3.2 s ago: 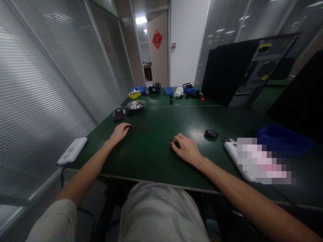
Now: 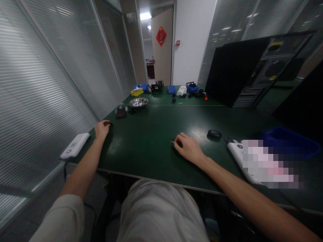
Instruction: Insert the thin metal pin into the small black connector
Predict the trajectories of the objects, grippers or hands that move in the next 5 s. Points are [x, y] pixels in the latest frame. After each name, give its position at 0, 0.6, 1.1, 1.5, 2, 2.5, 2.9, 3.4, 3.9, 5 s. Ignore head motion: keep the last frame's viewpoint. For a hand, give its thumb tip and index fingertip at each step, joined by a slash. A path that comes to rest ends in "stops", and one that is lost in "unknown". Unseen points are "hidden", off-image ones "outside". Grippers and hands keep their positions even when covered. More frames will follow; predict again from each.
small black connector: [108, 124] [109, 124] [108, 125] [110, 125] [109, 124] [113, 123] [169, 140] stops
left hand: [110, 125]/[110, 122] [110, 124]/[110, 120] [109, 125]/[111, 122] [108, 125]/[111, 123] [108, 125]/[110, 124] [115, 123]/[117, 123] [165, 139]/[167, 140] [171, 144]/[173, 140] stops

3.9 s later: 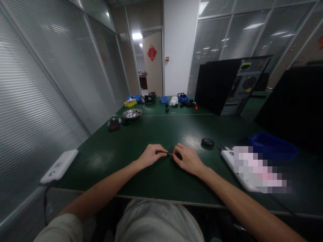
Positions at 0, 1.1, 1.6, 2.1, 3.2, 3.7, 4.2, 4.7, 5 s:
small black connector: [167, 155] [165, 154] [162, 150] [163, 153] [97, 138] [99, 138] stops
left hand: [167, 155]/[169, 154] [167, 156]/[169, 154] [164, 150]/[166, 148] [167, 156]/[168, 153] [99, 137]/[100, 136] stops

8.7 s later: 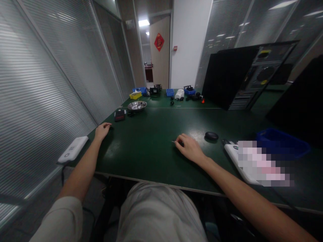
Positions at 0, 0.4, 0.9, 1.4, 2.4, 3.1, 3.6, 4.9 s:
small black connector: [109, 126] [109, 127] [108, 127] [121, 127] [166, 144] [167, 145] [166, 144] [131, 128]
left hand: [109, 126]/[111, 125] [111, 127]/[111, 125] [110, 127]/[110, 127] [124, 127]/[125, 125] [167, 145]/[169, 143] [167, 146]/[170, 145] [166, 144]/[167, 143] [132, 128]/[135, 126]
right hand: [176, 142]/[178, 144] [176, 142]/[178, 144] [176, 142]/[178, 144] [176, 143]/[177, 144] [173, 146]/[174, 146] stops

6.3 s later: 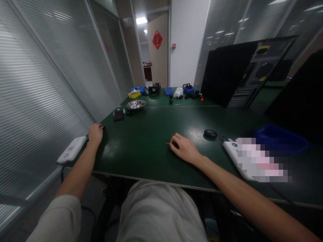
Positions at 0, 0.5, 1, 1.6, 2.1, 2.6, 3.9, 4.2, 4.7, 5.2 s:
small black connector: [102, 127] [103, 126] [148, 133] [165, 144] [166, 144] [166, 144] [161, 140] [149, 132] [104, 127] [104, 127]
left hand: [103, 127]/[104, 127] [103, 128]/[103, 128] [147, 134]/[148, 134] [167, 145]/[169, 143] [167, 145]/[169, 144] [167, 146]/[170, 144] [165, 143]/[168, 141] [150, 134]/[153, 133] [106, 127]/[106, 126] [105, 127]/[105, 127]

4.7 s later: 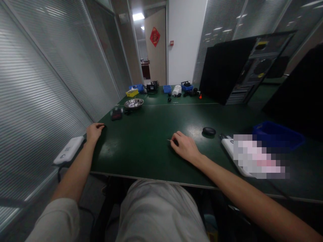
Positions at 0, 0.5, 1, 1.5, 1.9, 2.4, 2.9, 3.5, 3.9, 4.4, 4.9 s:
small black connector: [101, 127] [101, 127] [102, 126] [102, 126] [103, 126] [103, 126] [103, 126] [165, 142] [162, 141] [165, 143] [165, 144]
left hand: [103, 126]/[103, 125] [103, 127]/[103, 127] [103, 127]/[103, 126] [103, 127]/[102, 127] [103, 127]/[104, 126] [103, 128]/[104, 126] [103, 127]/[103, 127] [164, 143]/[165, 143] [165, 144]/[166, 140] [165, 144]/[167, 143] [164, 144]/[166, 143]

